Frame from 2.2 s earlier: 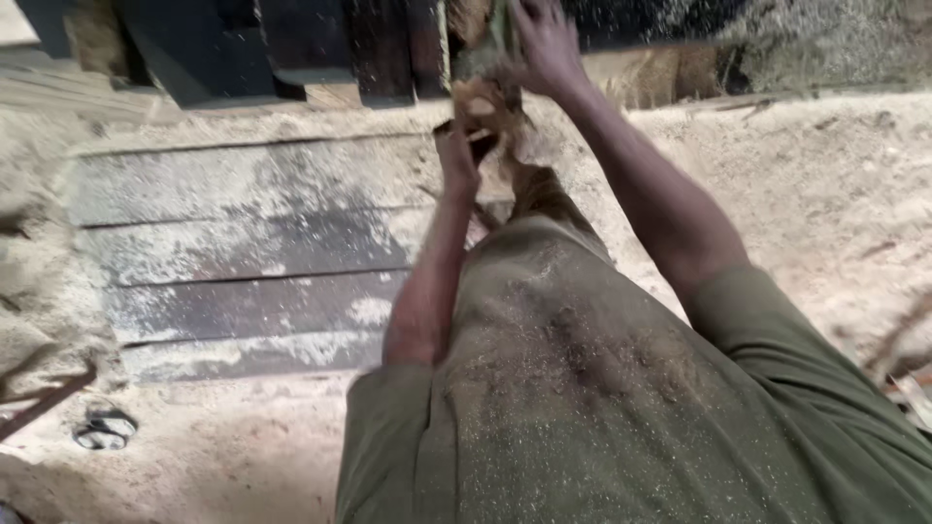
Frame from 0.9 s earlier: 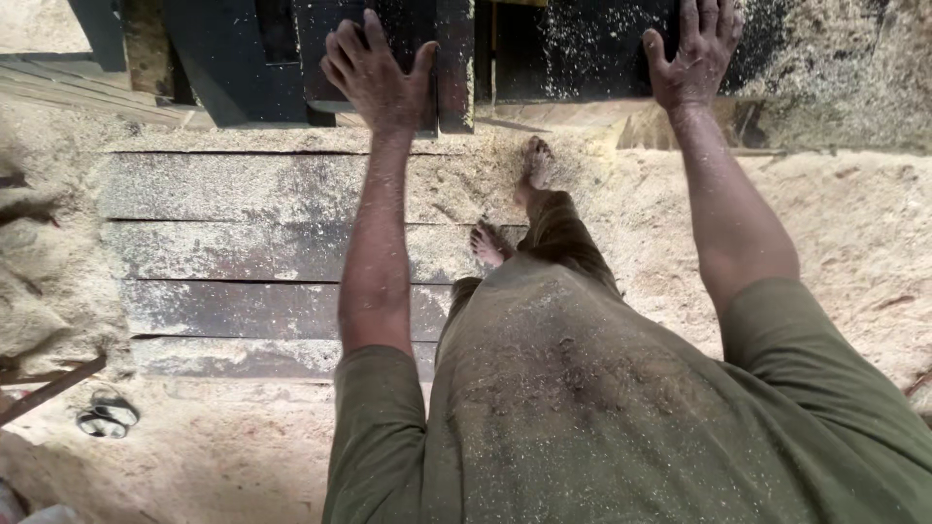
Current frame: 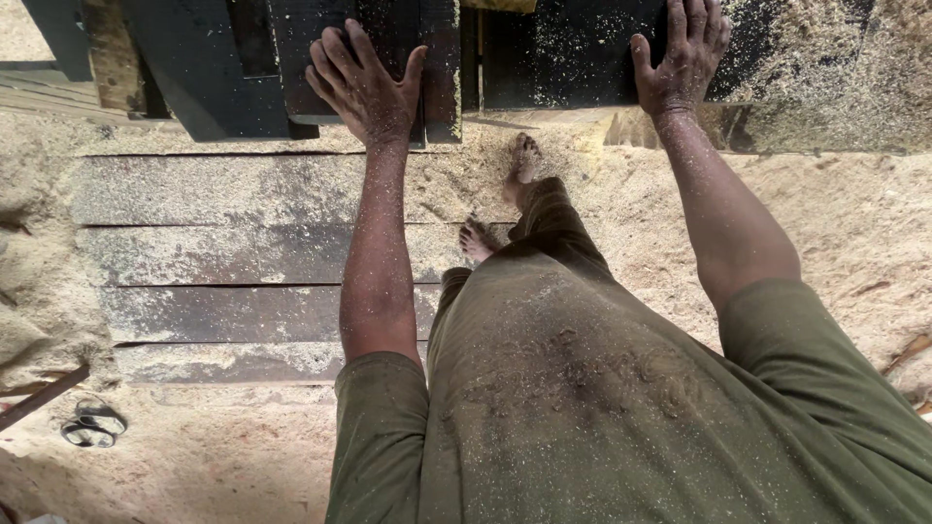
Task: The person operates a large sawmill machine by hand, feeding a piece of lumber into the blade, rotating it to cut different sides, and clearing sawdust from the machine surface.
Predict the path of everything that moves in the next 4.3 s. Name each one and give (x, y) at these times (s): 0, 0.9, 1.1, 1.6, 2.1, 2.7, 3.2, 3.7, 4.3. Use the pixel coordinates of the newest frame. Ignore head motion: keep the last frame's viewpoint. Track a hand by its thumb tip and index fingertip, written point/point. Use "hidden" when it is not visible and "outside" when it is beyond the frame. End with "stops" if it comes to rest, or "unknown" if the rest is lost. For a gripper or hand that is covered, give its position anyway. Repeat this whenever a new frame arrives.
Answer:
yellowish wood slab with greenish bark edge: hidden hidden hidden hidden hidden hidden hidden (663, 65) (518, 130)
left hand: (425, 35)/(345, 7) (424, 32)/(341, 1) (424, 34)/(343, 6) (424, 56)/(348, 28) (423, 62)/(353, 38) (418, 60)/(348, 35) (414, 58)/(345, 32) (435, 50)/(362, 13) (516, 237)/(504, 218)

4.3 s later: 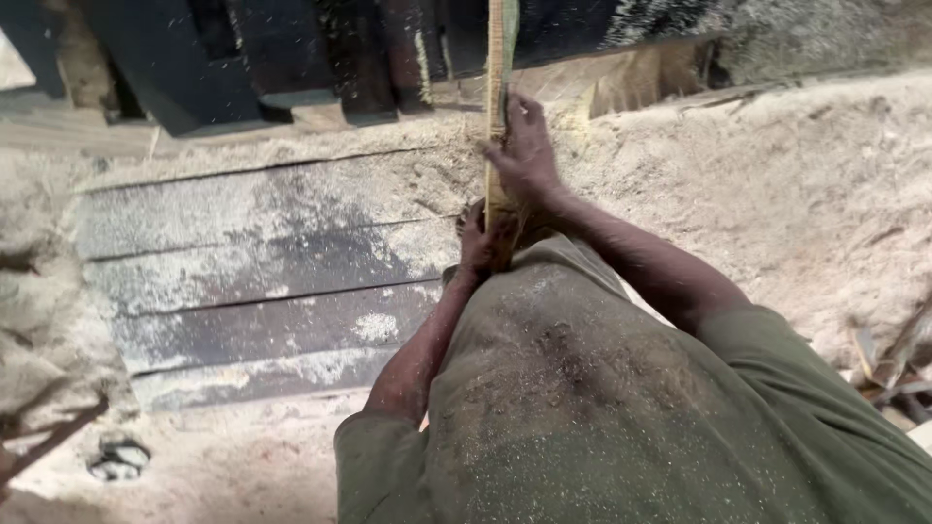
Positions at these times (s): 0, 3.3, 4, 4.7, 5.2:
yellowish wood slab with greenish bark edge: (501, 102) outside hidden hidden hidden
curved reddish-orange lumber piece: hidden hidden outside (662, 153) (579, 167)
left hand: (509, 206)/(497, 191) (523, 207)/(504, 206) (530, 205)/(514, 205) (590, 66)/(606, 68) (391, 268)/(429, 225)

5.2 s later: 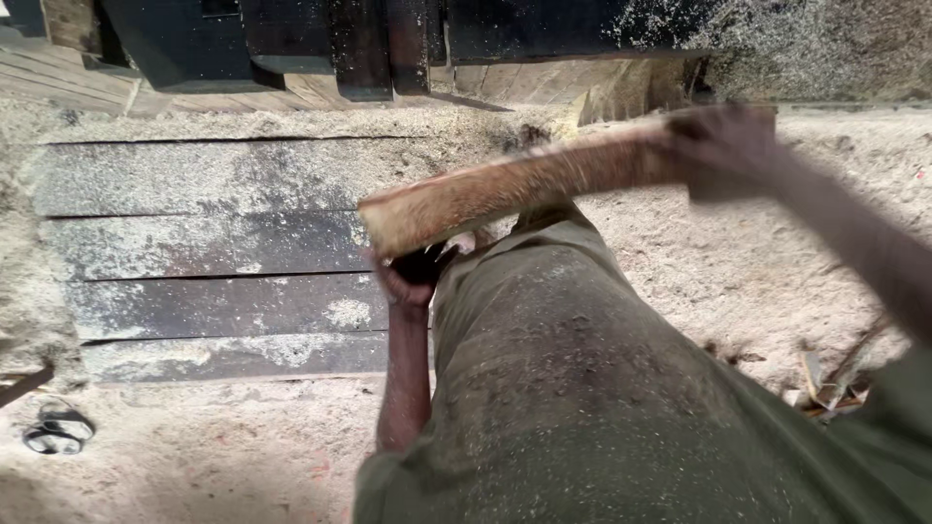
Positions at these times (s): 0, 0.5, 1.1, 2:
curved reddish-orange lumber piece: (561, 172) (548, 117) (532, 45) (482, 19)
left hand: (368, 252)/(410, 213) (502, 178)/(484, 155) (525, 113)/(532, 114) (484, 90)/(486, 94)

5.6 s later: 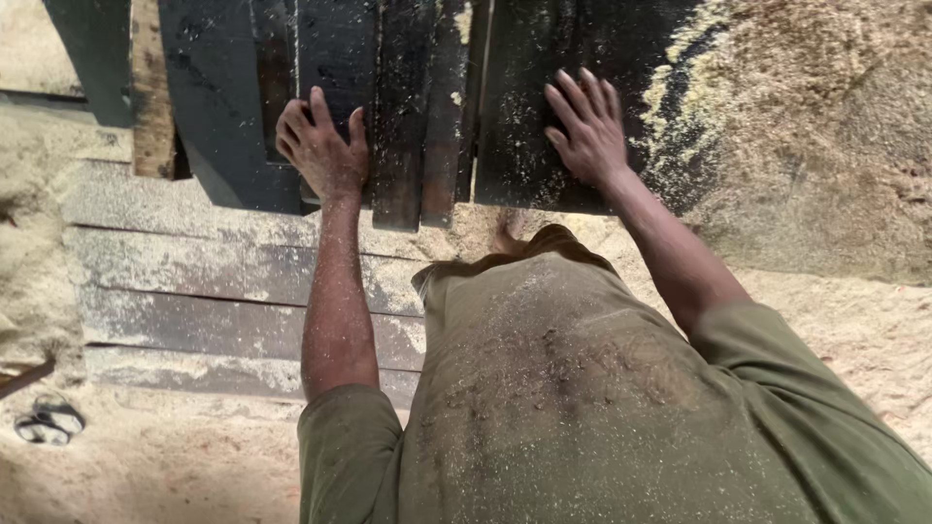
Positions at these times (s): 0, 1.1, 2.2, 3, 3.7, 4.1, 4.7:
curved reddish-orange lumber piece: hidden (652, 150) (553, 80) (577, 206) stops
left hand: (356, 102)/(314, 85) (358, 99)/(312, 84) (527, 208)/(497, 191) (546, 275)/(509, 219) (436, 162)/(575, 123) (450, 448)/(490, 301) (524, 183)/(499, 212)
right hand: (546, 116)/(553, 67) (634, 118)/(686, 53) (543, 172)/(572, 137) (754, 317)/(809, 257) (526, 309)/(574, 253) (733, 214)/(848, 156) (566, 234)/(568, 220)

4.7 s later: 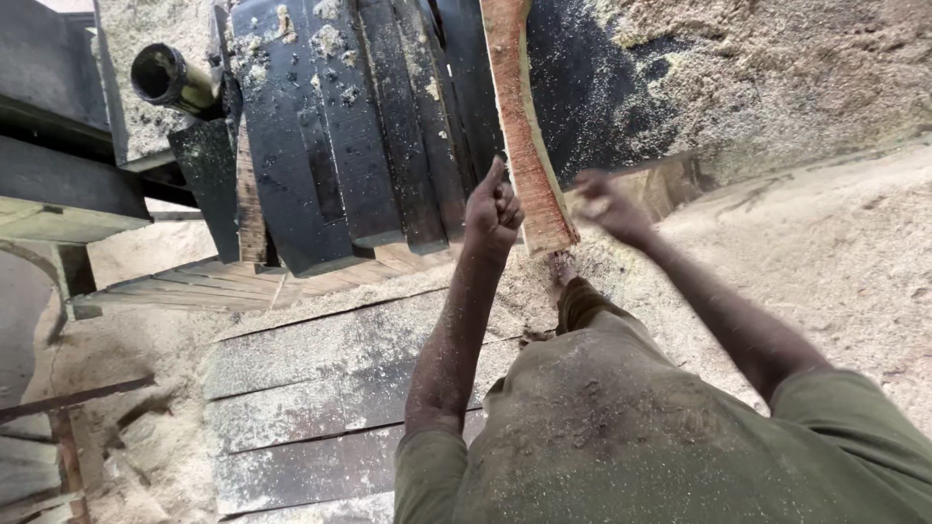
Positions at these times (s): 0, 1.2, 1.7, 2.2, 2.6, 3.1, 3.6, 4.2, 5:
curved reddish-orange lumber piece: (517, 114) (517, 114) (513, 107) (517, 106) (515, 109) (517, 111) (516, 111) (510, 130) (510, 142)
left hand: (504, 157)/(496, 190) (697, 164)/(615, 4) (566, 245)/(528, 209) (569, 242)/(532, 204) (560, 235)/(511, 205) (541, 217)/(529, 218) (539, 222)/(527, 221) (533, 231)/(520, 235) (535, 254)/(528, 249)
right hand: (580, 213)/(577, 203) (636, 293)/(649, 283) (627, 317)/(638, 306) (611, 300)/(619, 289) (613, 294)/(621, 288) (613, 303)/(621, 293) (613, 301)/(617, 293) (592, 120)/(607, 88) (595, 149)/(609, 120)

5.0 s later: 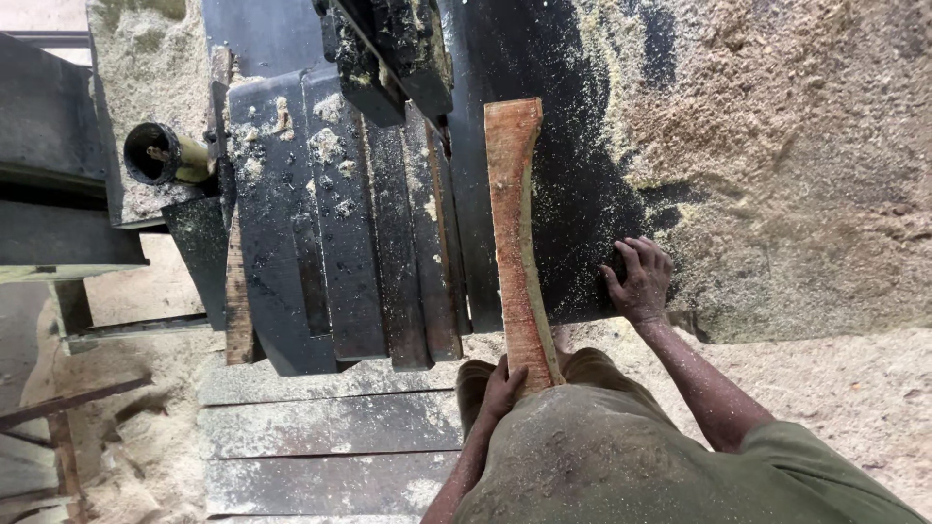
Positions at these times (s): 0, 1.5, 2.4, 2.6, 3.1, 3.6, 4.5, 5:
curved reddish-orange lumber piece: (514, 245) (514, 253) (521, 240) (523, 257) (498, 301) (477, 278) (474, 268) (464, 225)
left hand: (527, 365)/(521, 351) (526, 370)/(519, 351) (530, 349)/(521, 338) (529, 339)/(523, 331) (514, 408)/(514, 388) (495, 376)/(499, 364) (498, 408)/(482, 374) (495, 359)/(473, 323)
right hand: (601, 268)/(620, 242) (600, 275)/(619, 245) (599, 263)/(616, 235) (540, 266)/(558, 228) (493, 339)/(505, 302) (463, 303)/(483, 261) (491, 363)/(510, 319) (478, 305)/(491, 267)

